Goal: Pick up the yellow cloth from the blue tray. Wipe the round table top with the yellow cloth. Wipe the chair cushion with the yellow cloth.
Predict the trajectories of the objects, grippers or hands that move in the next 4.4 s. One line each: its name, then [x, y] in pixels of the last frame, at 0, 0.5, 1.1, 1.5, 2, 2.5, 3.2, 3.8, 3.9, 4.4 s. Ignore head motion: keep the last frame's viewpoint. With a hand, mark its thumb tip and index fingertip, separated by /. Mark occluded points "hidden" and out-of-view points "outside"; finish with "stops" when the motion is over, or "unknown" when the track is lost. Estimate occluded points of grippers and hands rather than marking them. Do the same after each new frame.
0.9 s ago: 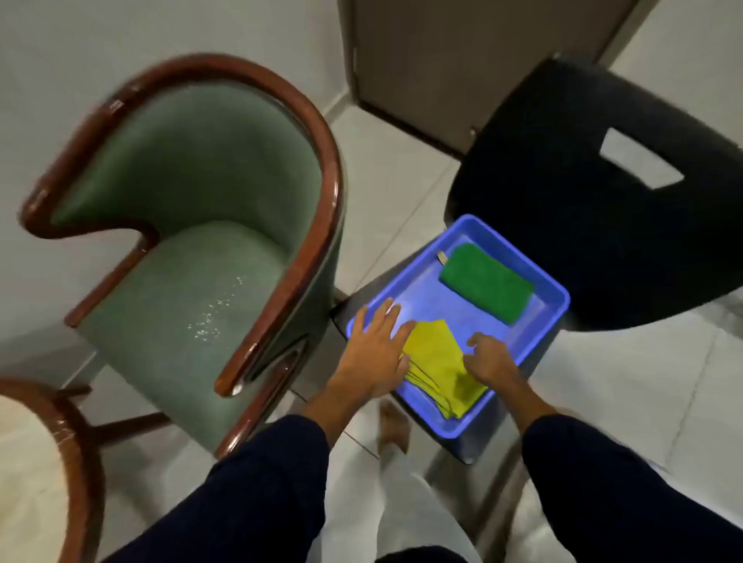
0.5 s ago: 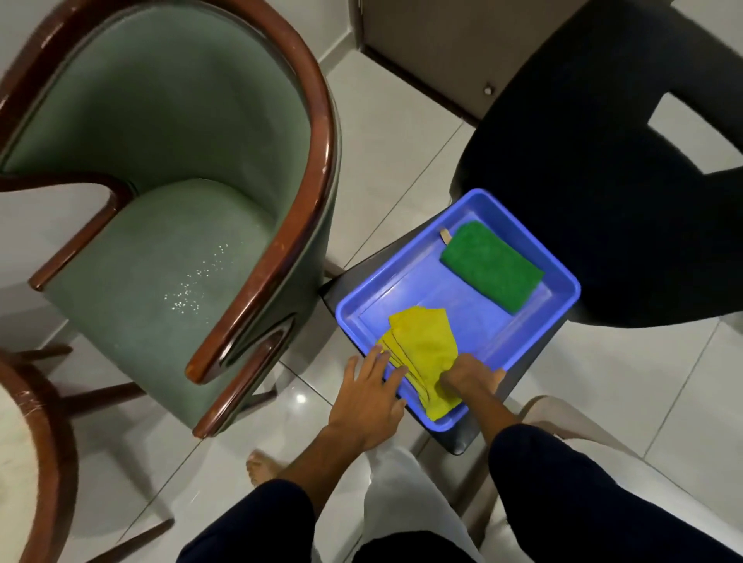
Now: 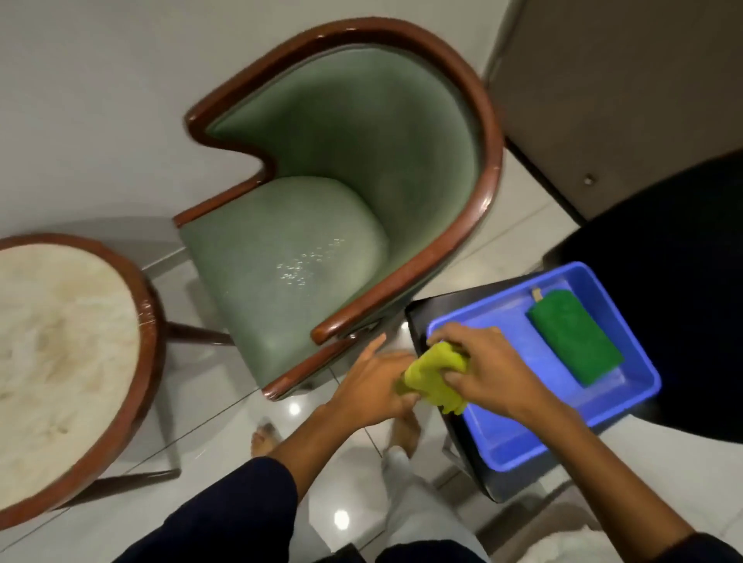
yellow cloth: [439, 375] [95, 390] [85, 313] [39, 354] [81, 289] [101, 355] [249, 265] [296, 256] [267, 269] [224, 314]
left hand: [412, 396]/[413, 366] [115, 402]/[109, 396] [47, 362]/[33, 353] [34, 365]/[27, 351] [41, 362]/[31, 351] [111, 381]/[109, 380] [220, 285]/[213, 275] [146, 289]/[135, 280] [151, 288]/[142, 279] [163, 284]/[156, 274]
right hand: [439, 371]/[429, 350] [169, 353]/[171, 331] [109, 295]/[147, 273] [66, 360]/[73, 326] [89, 281]/[108, 254] [131, 342]/[172, 319] [261, 264]/[285, 244] [316, 252]/[337, 245] [283, 265]/[304, 255] [236, 347]/[226, 329]

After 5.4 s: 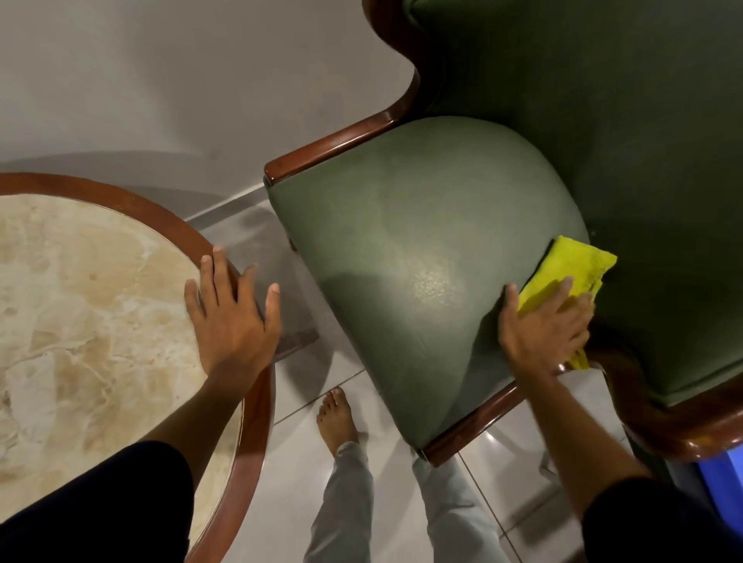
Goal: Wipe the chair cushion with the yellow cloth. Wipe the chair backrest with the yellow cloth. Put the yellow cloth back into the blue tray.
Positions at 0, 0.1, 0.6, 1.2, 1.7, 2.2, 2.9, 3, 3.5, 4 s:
yellow cloth: [563, 293] [557, 302] [414, 324] [480, 299] outside outside outside outside outside hidden
left hand: [268, 288]/[245, 267] [269, 287]/[244, 267] [282, 292]/[262, 271] [472, 288]/[457, 265] outside outside [580, 5]/outside outside outside unknown
right hand: [521, 284]/[569, 281] [538, 263]/[581, 266] [361, 340]/[363, 295] [526, 309]/[532, 294] outside outside outside outside outside outside

